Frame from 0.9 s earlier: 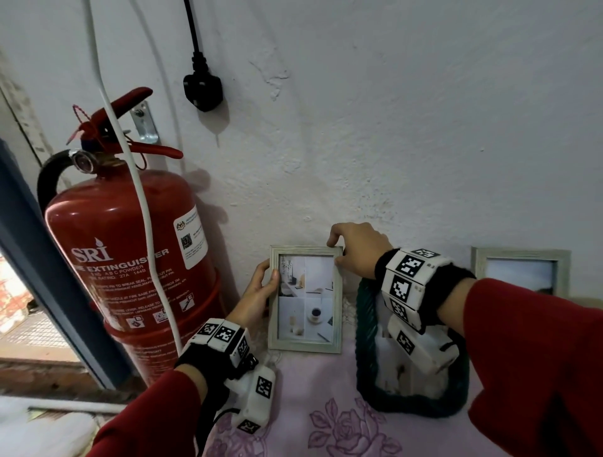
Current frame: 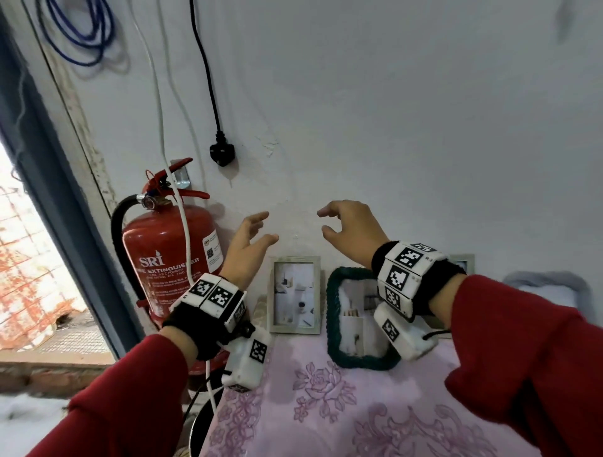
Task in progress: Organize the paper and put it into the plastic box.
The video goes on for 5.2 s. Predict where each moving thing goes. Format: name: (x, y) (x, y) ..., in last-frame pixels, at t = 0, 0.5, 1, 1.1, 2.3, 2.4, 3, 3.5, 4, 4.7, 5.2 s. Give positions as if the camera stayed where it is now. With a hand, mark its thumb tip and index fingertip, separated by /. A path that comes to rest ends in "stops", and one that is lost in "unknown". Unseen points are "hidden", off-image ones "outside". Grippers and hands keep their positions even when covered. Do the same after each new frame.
left hand: (275, 234)/(270, 213) (418, 335)/(422, 303) outside outside outside outside outside outside/(503, 415) outside/(590, 395) outside outside
right hand: (324, 225)/(318, 212) (454, 315)/(441, 293) outside outside outside outside outside outside outside outside outside

